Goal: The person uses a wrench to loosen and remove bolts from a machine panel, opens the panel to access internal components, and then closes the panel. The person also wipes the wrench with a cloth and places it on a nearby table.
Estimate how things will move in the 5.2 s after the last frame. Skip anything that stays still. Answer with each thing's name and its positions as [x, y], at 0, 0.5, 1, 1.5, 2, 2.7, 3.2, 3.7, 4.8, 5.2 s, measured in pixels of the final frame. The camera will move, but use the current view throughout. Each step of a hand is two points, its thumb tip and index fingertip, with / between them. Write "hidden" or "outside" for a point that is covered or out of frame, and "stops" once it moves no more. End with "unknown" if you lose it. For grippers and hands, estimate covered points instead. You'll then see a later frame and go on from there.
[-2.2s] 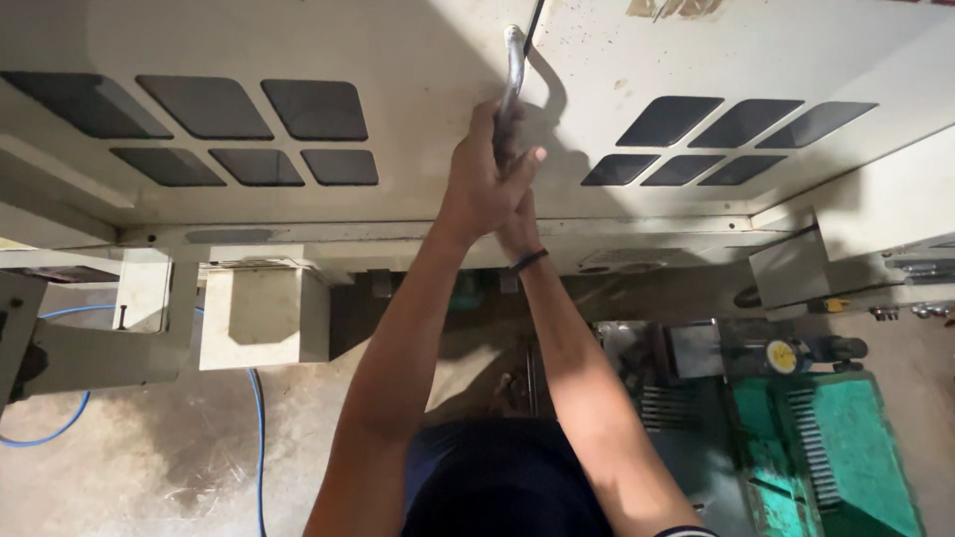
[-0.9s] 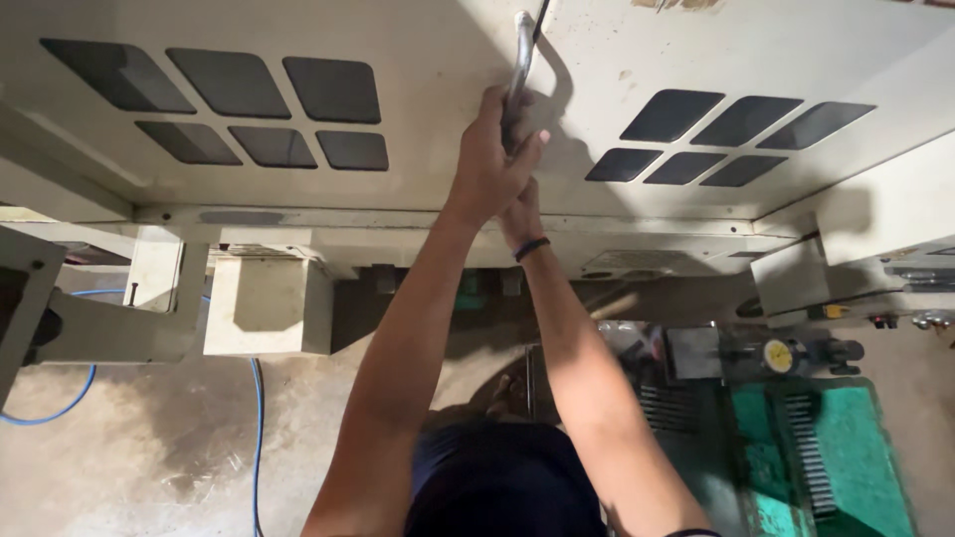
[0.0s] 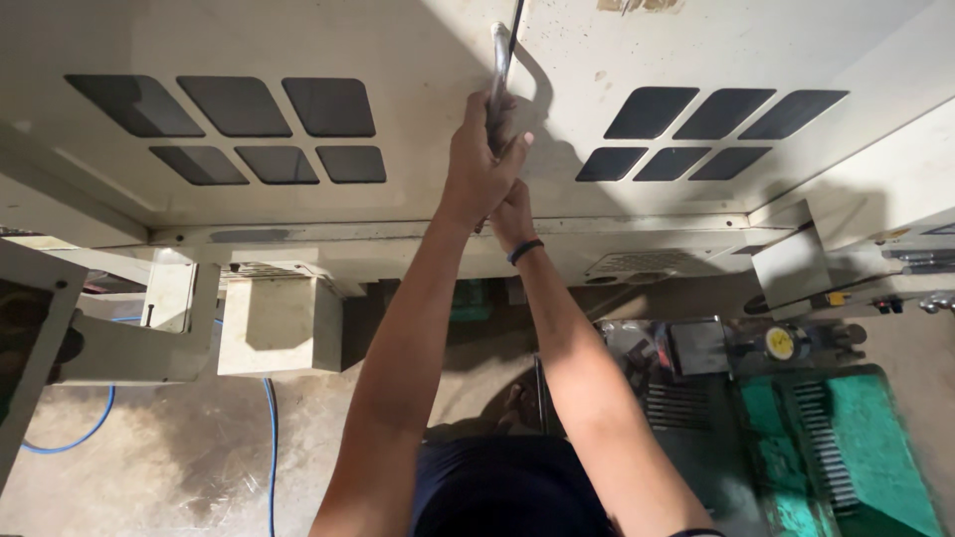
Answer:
cream sliding door with windows and large handle: [286, 122] [293, 124] [268, 129] [262, 125] [265, 124] [273, 118] [232, 125] [222, 125] [261, 119] [261, 120]
cream sliding door with windows and stickers: [680, 112] [680, 112] [722, 115] [749, 115] [750, 115] [727, 118] [739, 100] [734, 109] [711, 111] [708, 110]
left hand: [527, 136]/[507, 101] [521, 134]/[507, 107] [494, 130]/[475, 119] [492, 128]/[473, 113] [495, 128]/[476, 113] [504, 119]/[484, 115] [461, 99]/[443, 105] [454, 104]/[437, 112] [496, 119]/[474, 108] [493, 122]/[472, 109]
right hand: [478, 183]/[469, 186] [483, 188]/[473, 192] [511, 187]/[533, 195] [532, 186]/[557, 197] [534, 186]/[561, 196] [508, 194]/[524, 197] [504, 192]/[523, 179] [501, 196]/[521, 181] [488, 201]/[508, 188] [491, 210]/[504, 187]

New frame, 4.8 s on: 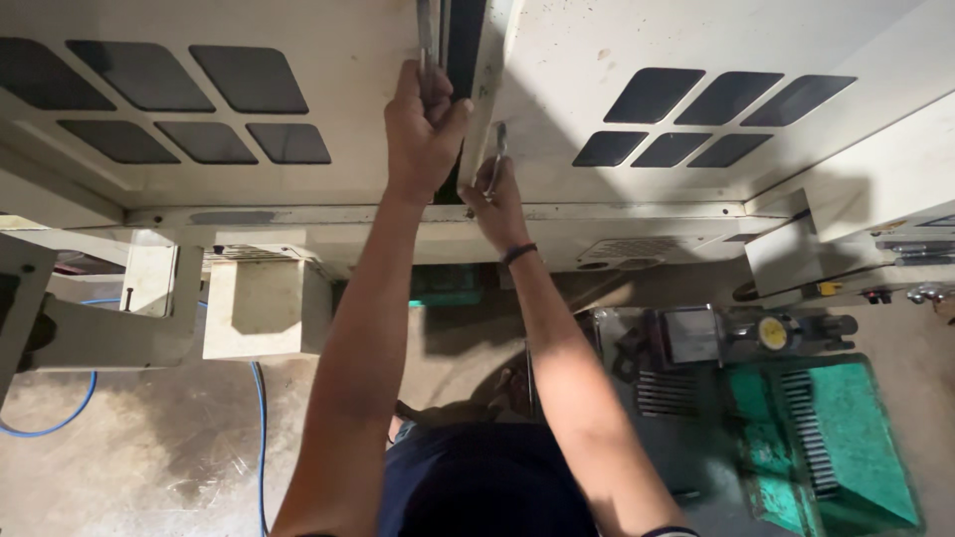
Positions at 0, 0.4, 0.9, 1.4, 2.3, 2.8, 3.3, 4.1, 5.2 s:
cream sliding door with windows and large handle: [219, 98] [217, 99] [212, 98] [211, 99] [203, 93] [197, 97] [206, 96] stops
slim steel rod: [682, 495] [682, 495] [682, 495] [669, 490] [655, 483] [652, 487] [593, 352] [442, 194] [362, 203]
right hand: [464, 188]/[484, 174] [467, 196]/[480, 172] [467, 199]/[479, 169] [472, 208]/[482, 169] [664, 473]/[674, 480] [656, 459]/[655, 464] [609, 365]/[600, 357] [534, 201]/[520, 196] [490, 162]/[483, 147]

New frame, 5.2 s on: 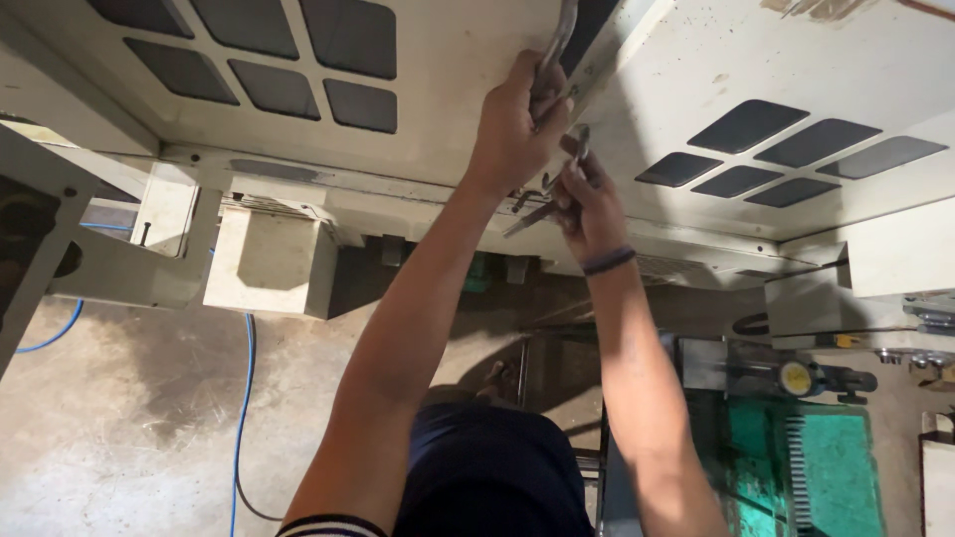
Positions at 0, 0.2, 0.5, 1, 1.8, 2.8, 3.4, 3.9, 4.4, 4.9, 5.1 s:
cream sliding door with windows and large handle: [307, 52] [305, 52] [309, 49] [313, 44] [317, 46] [319, 47] [320, 46] [318, 46] [281, 44] [200, 34] [144, 33]
cream sliding door with windows and stickers: [776, 131] [776, 131] [776, 131] [776, 131] [776, 131] [776, 131] [776, 131] [789, 130] [800, 134] [832, 147] [829, 148]
slim steel rod: [537, 215] [537, 217] [544, 215] [545, 215] [542, 213] [541, 213] [540, 212] [541, 213] [542, 218] [553, 230] [553, 234]
left hand: [564, 99]/[550, 78] [562, 99]/[551, 80] [564, 98]/[552, 80] [564, 97]/[550, 79] [562, 95]/[548, 77] [564, 98]/[551, 78] [563, 97]/[551, 80] [562, 96]/[549, 81] [529, 93]/[513, 78] [466, 81]/[440, 78] [422, 74]/[392, 76]
right hand: [568, 167]/[560, 149] [559, 154]/[557, 163] [564, 138]/[558, 167] [553, 144]/[551, 168] [553, 141]/[547, 159] [555, 141]/[549, 162] [554, 140]/[547, 162] [552, 142]/[546, 164] [552, 150]/[545, 167] [572, 164]/[564, 182] [574, 170]/[569, 187]

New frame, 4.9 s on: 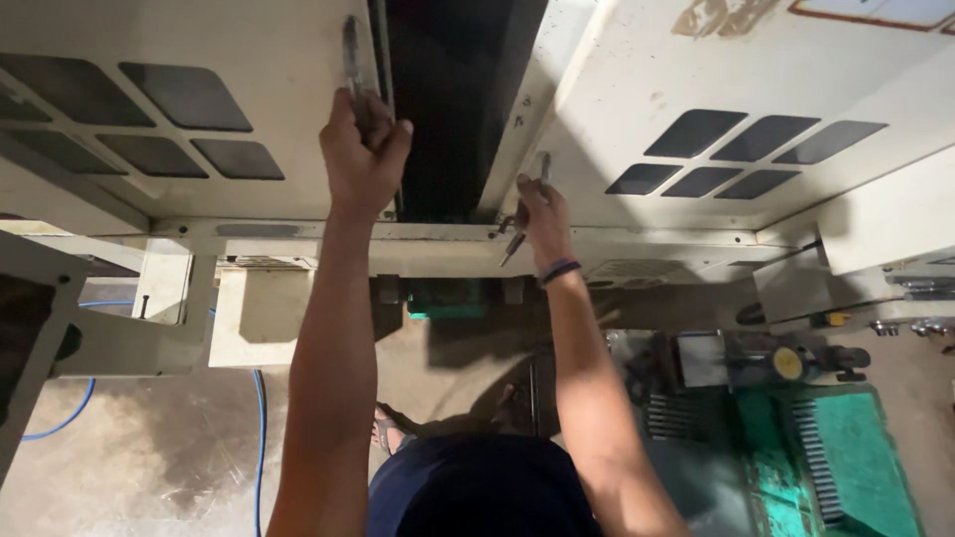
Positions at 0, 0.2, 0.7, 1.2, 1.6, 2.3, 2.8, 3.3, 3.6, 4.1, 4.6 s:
cream sliding door with windows and large handle: [157, 116] [107, 122] outside outside [5, 73] [40, 81] [57, 77] [21, 92] [30, 73] [29, 46] [42, 73]
cream sliding door with windows and stickers: [728, 131] [726, 132] [652, 119] [493, 101] stops
slim steel rod: [516, 242] [518, 245] [500, 279] [371, 182] [377, 162] [388, 129] [399, 134] [388, 123] [363, 92] hidden hidden
machined steel rod: hidden hidden hidden hidden outside outside [299, 4] outside [307, 28] [323, 66] [303, 53]
left hand: [404, 120]/[379, 121] [363, 120]/[336, 126] [192, 128]/[166, 142] [173, 139]/[150, 150] [233, 188]/[212, 198] [248, 195]/[227, 203] [258, 186]/[234, 191] [248, 184]/[230, 191] [247, 179]/[223, 183] [248, 172]/[225, 177] [204, 141]/[154, 135]
right hand: [524, 178]/[519, 196] [526, 183]/[525, 200] [519, 258]/[541, 228] [390, 164]/[378, 163] [354, 105]/[352, 105] [411, 100]/[394, 97] [419, 107]/[402, 104] [410, 100]/[392, 93] [392, 95]/[387, 94] [361, 95]/[368, 97] [327, 55]/[333, 46]

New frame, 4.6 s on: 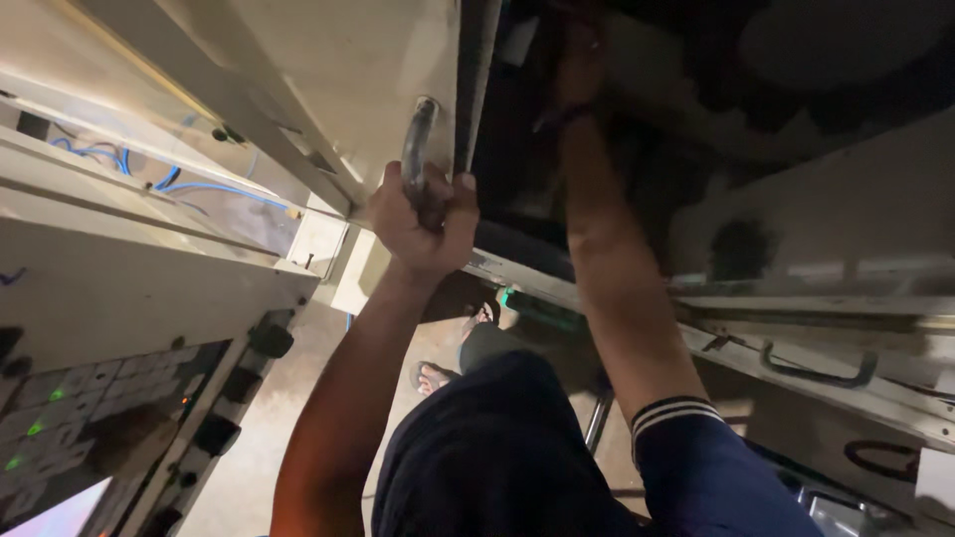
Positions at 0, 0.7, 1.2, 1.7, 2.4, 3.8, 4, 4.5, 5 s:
cream sliding door with windows and large handle: [336, 75] [344, 44] [335, 27] [346, 56] [411, 204] [809, 401] stops
cream sliding door with windows and stickers: [843, 336] [843, 336] [843, 336] [843, 336] outside outside stops
machined steel rod: [585, 85] [570, 51] [581, 21] [657, 157] [816, 442] outside outside outside outside
short dark metal piece: hidden hidden hidden hidden hidden hidden [820, 480] [916, 337] hidden
left hand: [458, 182]/[414, 166] [460, 166]/[435, 184] [454, 169]/[434, 186] [454, 153]/[430, 160] [580, 225]/[548, 227] [840, 471]/[890, 524] [836, 483]/[849, 472] [936, 343]/[946, 342] [921, 230]/[916, 221]
right hand: [574, 33]/[583, 22] [575, 32]/[575, 19] [578, 4]/[577, 10] [573, 60]/[576, 58] [793, 361]/[775, 353] [949, 477]/outside outside outside outside

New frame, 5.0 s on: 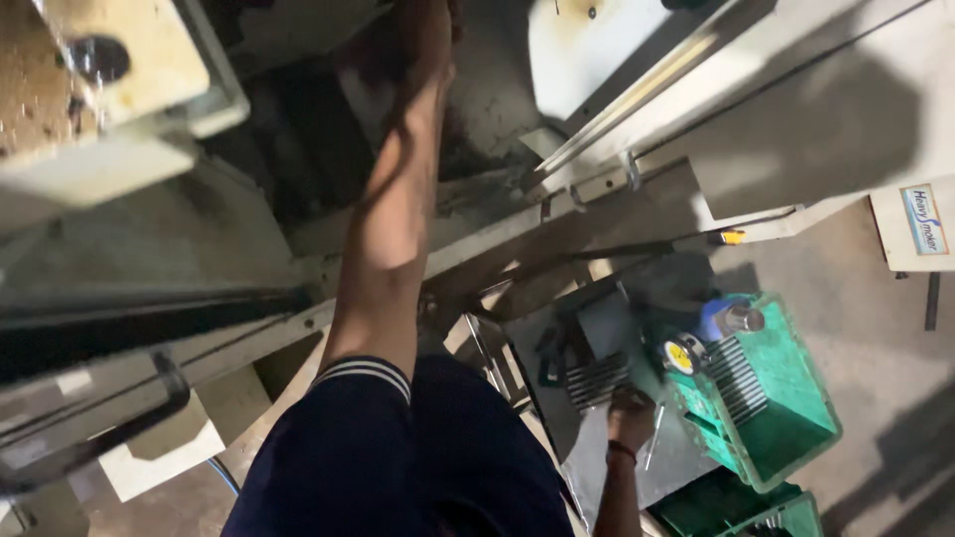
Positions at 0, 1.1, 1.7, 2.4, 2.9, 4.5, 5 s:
short dark metal piece: hidden [539, 372] [334, 188] [306, 121] [331, 108] hidden hidden
left hand: outside [568, 399]/[559, 366] [403, 196]/[366, 160] [332, 81]/[298, 85] [356, 80]/[325, 89] unknown
right hand: [626, 383]/[637, 383] [560, 401]/[565, 379] [611, 310]/[678, 305] [614, 277]/[641, 254] [618, 279]/[631, 268] [637, 220]/[639, 224] [642, 221]/[643, 225]

